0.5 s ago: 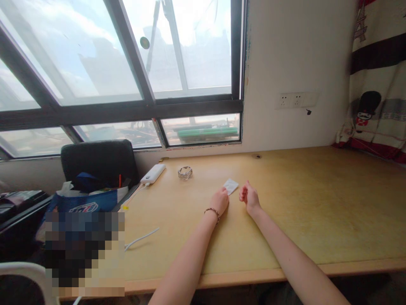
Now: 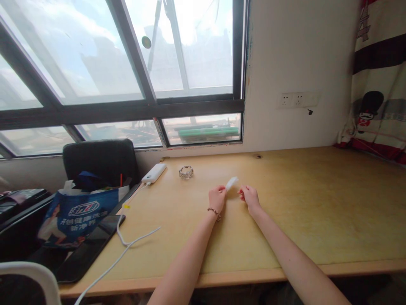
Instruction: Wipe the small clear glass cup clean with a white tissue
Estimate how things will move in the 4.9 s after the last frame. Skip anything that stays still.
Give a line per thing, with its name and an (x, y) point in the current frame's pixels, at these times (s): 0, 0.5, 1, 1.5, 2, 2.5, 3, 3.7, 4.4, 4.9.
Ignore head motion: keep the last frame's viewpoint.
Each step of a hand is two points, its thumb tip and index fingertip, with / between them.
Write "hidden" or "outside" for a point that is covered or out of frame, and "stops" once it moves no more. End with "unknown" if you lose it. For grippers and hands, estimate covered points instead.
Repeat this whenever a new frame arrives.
white tissue: (232, 183) (234, 182) (233, 188) (234, 182) (236, 187) (237, 187) (236, 186) (236, 187) (229, 195) (228, 195)
left hand: (226, 190)/(228, 189) (233, 189)/(235, 188) (231, 188)/(235, 189) (226, 185)/(229, 185) (232, 189)/(231, 187) (230, 188)/(231, 188) (233, 189)/(233, 187) (231, 189)/(232, 189) (193, 180)/(188, 174) (191, 176)/(191, 176)

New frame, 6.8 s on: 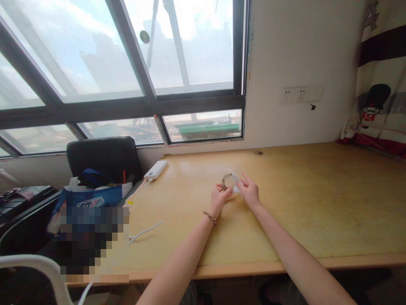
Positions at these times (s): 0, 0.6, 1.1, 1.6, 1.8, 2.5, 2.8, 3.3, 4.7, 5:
white tissue: (237, 183) (240, 186) (233, 191) (238, 191) stops
left hand: (232, 188)/(225, 187) (235, 191)/(230, 188) (228, 186)/(228, 185) (237, 192)/(236, 182) (239, 193)/(236, 184) (224, 183)/(235, 188) (227, 183)/(236, 186) (237, 190)/(236, 189) (239, 193)/(238, 189) (238, 192)/(238, 193)
right hand: (238, 183)/(240, 175) (240, 182)/(238, 187) (234, 187)/(233, 191) (238, 182)/(236, 193) (236, 185)/(235, 194) (236, 185)/(237, 187) (238, 185)/(235, 186) (237, 186)/(236, 193) stops

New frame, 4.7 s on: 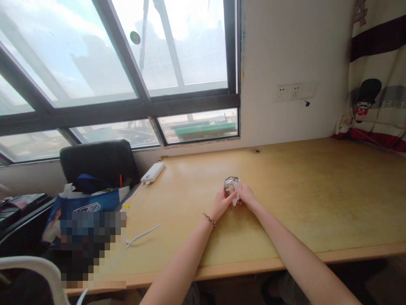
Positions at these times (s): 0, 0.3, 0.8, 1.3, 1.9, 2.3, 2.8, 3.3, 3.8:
left hand: (237, 193)/(236, 188) (235, 191)/(236, 192) (229, 185)/(234, 186) (227, 185)/(234, 189) (221, 182)/(231, 193) (221, 184)/(232, 192) (232, 188)/(233, 183) (226, 185)/(231, 186) (233, 189)/(235, 185)
right hand: (233, 185)/(233, 195) (233, 186)/(233, 195) (238, 179)/(237, 189) (234, 185)/(235, 188) (232, 185)/(234, 191) (234, 185)/(234, 189) (237, 180)/(236, 192) (234, 185)/(235, 189) (237, 181)/(236, 188)

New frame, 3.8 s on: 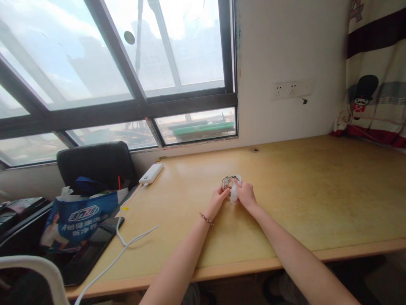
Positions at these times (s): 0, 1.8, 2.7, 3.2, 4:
left hand: (231, 189)/(233, 184) (230, 188)/(236, 193) (220, 183)/(231, 188) (227, 186)/(234, 191) (232, 192)/(233, 186)

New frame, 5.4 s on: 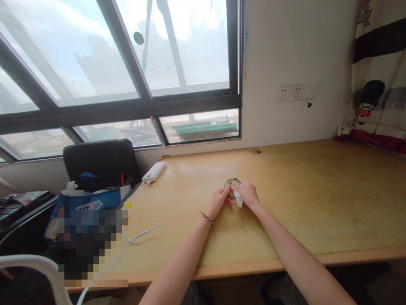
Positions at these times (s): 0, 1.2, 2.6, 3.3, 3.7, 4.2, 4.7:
right hand: (237, 187)/(238, 187) (236, 187)/(236, 184) (232, 189)/(231, 191) (235, 186)/(237, 178) (232, 188)/(235, 186) (234, 185)/(237, 180) (237, 184)/(235, 187)

